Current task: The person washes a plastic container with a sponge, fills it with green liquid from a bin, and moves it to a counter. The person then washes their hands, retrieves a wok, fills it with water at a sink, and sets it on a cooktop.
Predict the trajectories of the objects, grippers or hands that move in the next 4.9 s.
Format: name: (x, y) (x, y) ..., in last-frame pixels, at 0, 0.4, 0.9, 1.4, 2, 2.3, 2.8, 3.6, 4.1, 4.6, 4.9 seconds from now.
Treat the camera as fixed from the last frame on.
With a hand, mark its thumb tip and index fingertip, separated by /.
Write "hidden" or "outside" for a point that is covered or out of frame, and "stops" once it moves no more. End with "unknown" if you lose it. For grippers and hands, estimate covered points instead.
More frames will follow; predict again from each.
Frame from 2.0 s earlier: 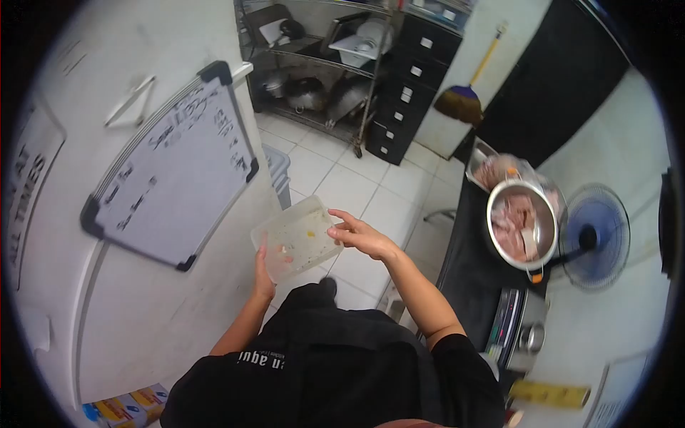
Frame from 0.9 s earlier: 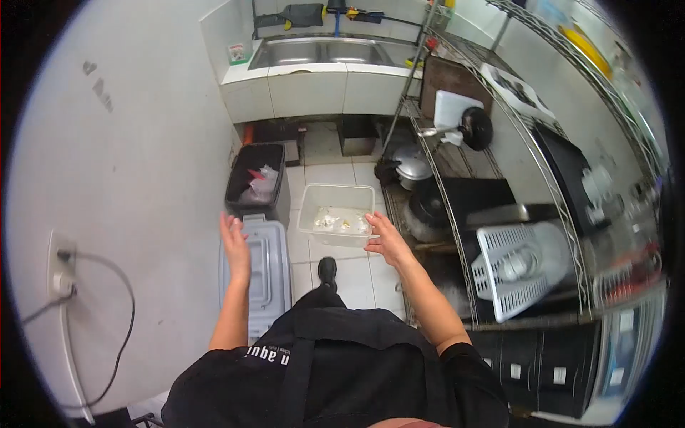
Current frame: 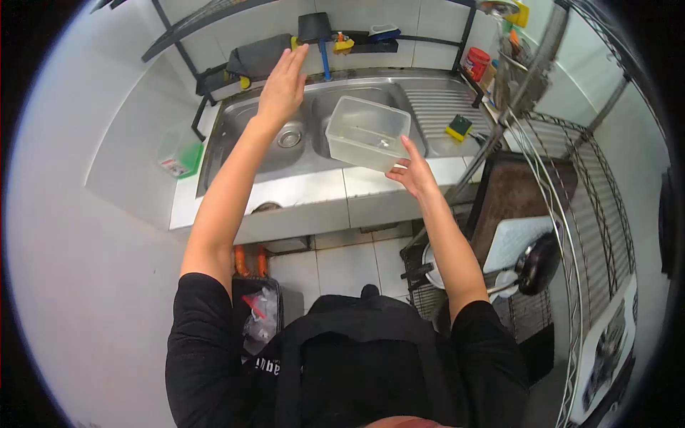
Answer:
clear plastic container: (368, 133) (359, 125) (361, 113) (363, 109) (372, 126) (367, 125) (356, 91) (350, 93) (355, 92) (352, 107) (356, 108)
yellow and green sponge: (458, 127) (458, 127) (458, 127) (458, 127) (453, 121) (397, 106) (380, 107) (357, 104) (340, 103) (350, 119) (355, 127)
left hand: (304, 75)/(304, 47) (339, 42)/(352, 31) (361, 33)/(360, 29) (368, 70)/(365, 76) (359, 113)/(361, 123) (352, 118)/(351, 121) (349, 85)/(337, 79) (337, 94)/(328, 79) (343, 84)/(342, 79) (346, 107)/(333, 98) (346, 111)/(338, 96)
right hand: (405, 139)/(398, 145) (374, 117)/(379, 129) (375, 112)/(384, 111) (413, 81)/(421, 80) (448, 121)/(454, 114) (401, 105)/(403, 101) (382, 104)/(382, 104) (335, 109)/(333, 109) (342, 103)/(341, 101) (339, 121)/(340, 126) (349, 128)/(354, 128)

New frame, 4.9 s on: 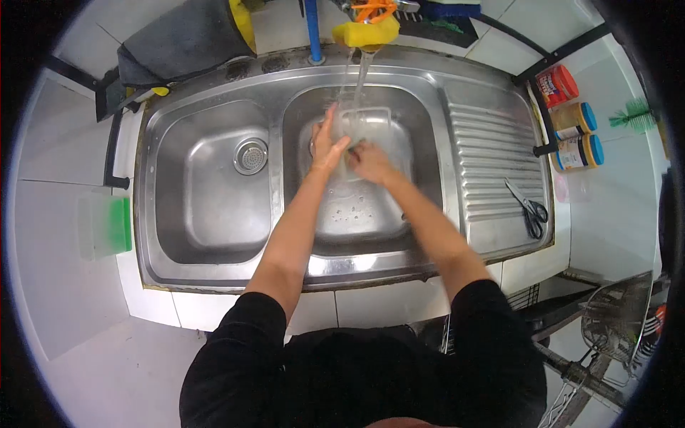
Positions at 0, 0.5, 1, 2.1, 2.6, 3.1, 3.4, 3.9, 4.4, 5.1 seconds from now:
clear plastic container: (364, 137) (365, 145) (363, 151) (337, 127) (335, 163) (334, 155) (347, 145) (340, 158) (361, 132) (346, 149)
yellow and green sponge: (355, 153) (347, 165) (338, 178) (341, 124) (324, 146) (334, 129) (368, 135) (352, 126) (314, 137) (367, 119)
left hand: (344, 139)/(332, 106) (348, 139)/(338, 117) (349, 134)/(344, 118) (300, 112)/(315, 131) (333, 118)/(337, 138) (303, 130)/(314, 147) (328, 124)/(321, 140) (314, 119)/(317, 143) (324, 136)/(335, 131) (293, 146)/(318, 155)
right hand: (345, 161)/(354, 153) (353, 139)/(349, 135) (332, 173)/(331, 172) (336, 141)/(337, 122) (338, 136)/(343, 121) (342, 134)/(343, 127) (373, 127)/(372, 139) (357, 133)/(360, 133) (321, 140)/(326, 119) (368, 138)/(377, 119)

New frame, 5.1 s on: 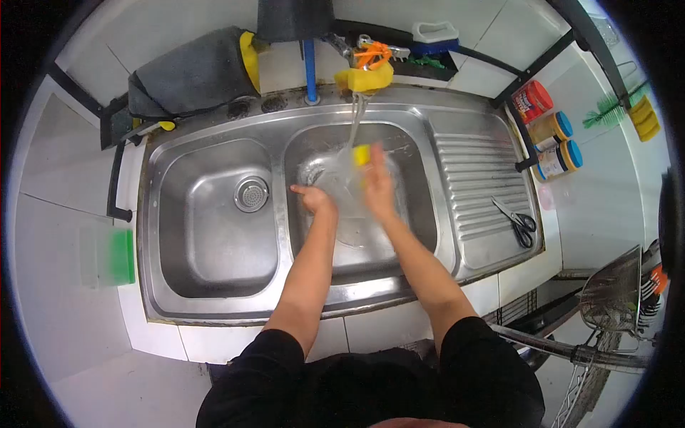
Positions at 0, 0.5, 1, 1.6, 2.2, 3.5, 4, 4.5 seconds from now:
clear plastic container: (342, 184) (353, 178) (343, 173) (362, 184) (358, 179) (361, 182) (366, 186) (361, 192)
yellow and green sponge: (364, 155) (331, 163) (401, 170) (331, 191) hidden (339, 202) (348, 171) (339, 208)
left hand: (293, 183)/(316, 191) (310, 179)/(317, 176) (346, 172)/(339, 177) (336, 170)/(329, 170) (336, 176)/(325, 152) (352, 183)/(322, 153) (344, 182)/(322, 151) (340, 171)/(339, 157)
right hand: (365, 173)/(372, 155) (339, 168)/(345, 152) (400, 172)/(398, 166) (326, 189)/(328, 190) (326, 193)/(325, 188) (332, 203)/(334, 199) (348, 186)/(344, 174) (339, 220)/(341, 206)

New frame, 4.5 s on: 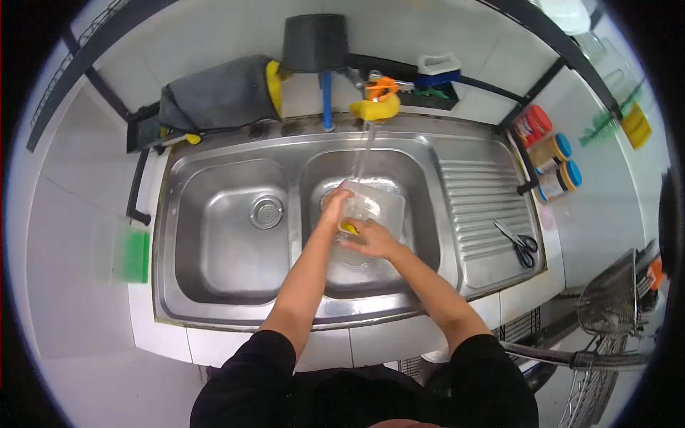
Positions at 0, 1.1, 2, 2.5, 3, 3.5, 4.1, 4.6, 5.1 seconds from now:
clear plastic container: (370, 214) (348, 197) (368, 188) (382, 184) (368, 238) (217, 412) (174, 367) (172, 354) (174, 355)
yellow and green sponge: (349, 227) (328, 164) (406, 35) (371, 66) hidden hidden hidden hidden hidden
gray plastic bin lid: hidden hidden hidden hidden outside outside outside outside (252, 426)
faucet handle with orange ties: (382, 88) (382, 88) (382, 88) (382, 88) (361, 128) (358, 161) stops
left hand: (352, 193)/(350, 180) (310, 186)/(320, 192) (355, 216)/(354, 211) (369, 183)/(365, 191) (312, 257)/(323, 264) outside outside outside outside
right hand: (349, 238)/(351, 226) (328, 163)/(331, 145) (398, 51)/(408, 22) (376, 83)/(403, 52) (340, 150)/(357, 88) outside/(228, 424) (182, 387)/(164, 369) (174, 371)/(157, 355) (240, 421)/(227, 400)

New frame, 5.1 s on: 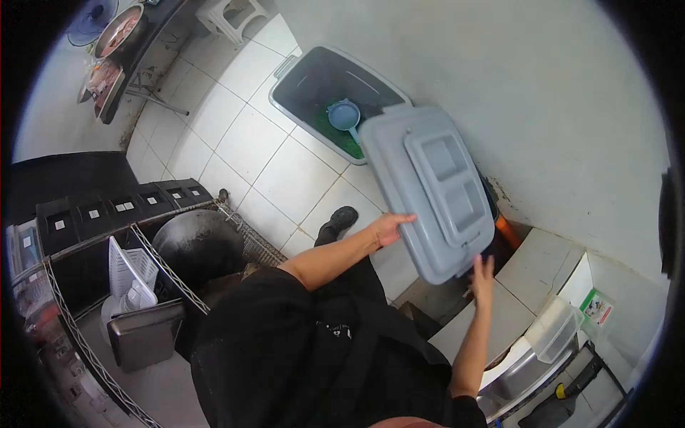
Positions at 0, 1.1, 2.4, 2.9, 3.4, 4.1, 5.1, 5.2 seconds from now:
gray plastic bin lid: (428, 193) (436, 191) (434, 217) stops
large gray plastic bin: (336, 105) (336, 105) (329, 119) (311, 115) (401, 278) outside outside outside
left hand: (414, 218)/(420, 211) (411, 224)/(395, 226) (290, 69)/(290, 68) (243, 59)/(244, 58) unknown
right hand: (475, 259)/(491, 256) (481, 231)/(490, 232) (352, 162)/(350, 163) (379, 157)/(376, 155) (497, 319)/(507, 285) (552, 389)/(555, 368) (561, 384)/(561, 366) (561, 389)/(561, 372)

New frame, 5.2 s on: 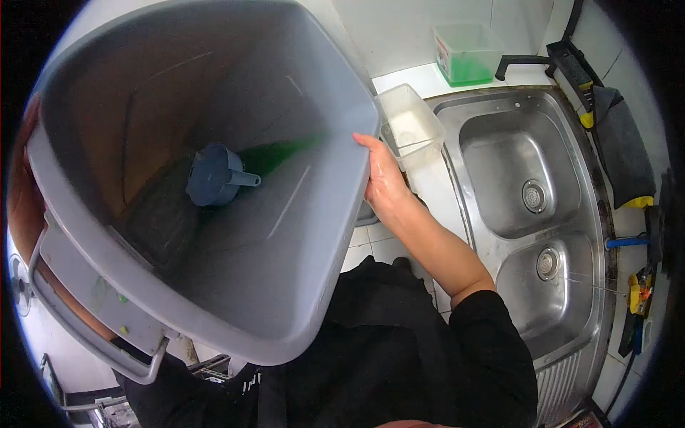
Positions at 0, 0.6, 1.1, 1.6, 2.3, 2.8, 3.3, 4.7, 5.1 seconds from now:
large gray plastic bin: (203, 180) (202, 155) (208, 146) (223, 136) (226, 127) (226, 126) (226, 121) (203, 145) (181, 179)
right hand: (359, 131)/(347, 136) (360, 133)/(346, 137) (364, 131)/(349, 134) (371, 130)/(355, 133) (367, 127)/(351, 132) (370, 126)/(355, 132) (372, 125)/(359, 131) (376, 121)/(359, 122) (365, 114)/(356, 113)

